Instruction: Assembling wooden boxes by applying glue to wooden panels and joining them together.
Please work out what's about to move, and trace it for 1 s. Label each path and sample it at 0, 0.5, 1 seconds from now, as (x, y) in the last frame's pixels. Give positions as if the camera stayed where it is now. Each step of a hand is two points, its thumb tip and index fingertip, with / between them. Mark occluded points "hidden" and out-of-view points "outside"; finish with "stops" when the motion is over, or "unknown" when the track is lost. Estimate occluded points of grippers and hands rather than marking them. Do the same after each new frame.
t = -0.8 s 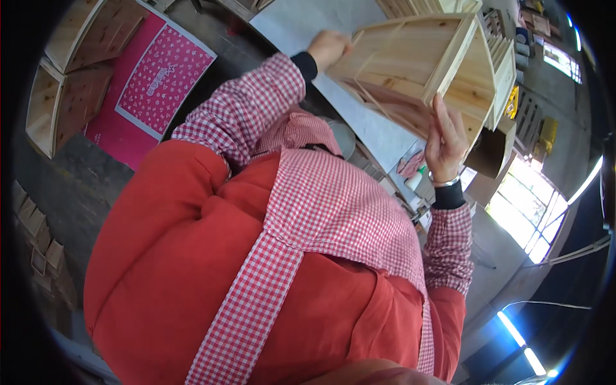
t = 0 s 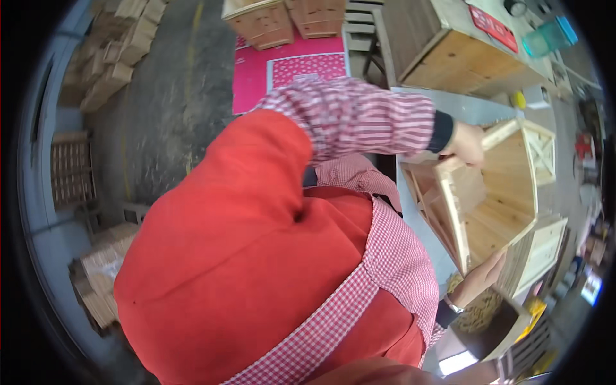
open wooden box: (474, 193) (274, 78) (250, 50)
left hand: (472, 166)/(468, 161) (242, 99)/(250, 91) (255, 67)/(258, 67)
right hand: (500, 252)/(505, 246) (438, 154)/(439, 136) (414, 148)/(416, 145)

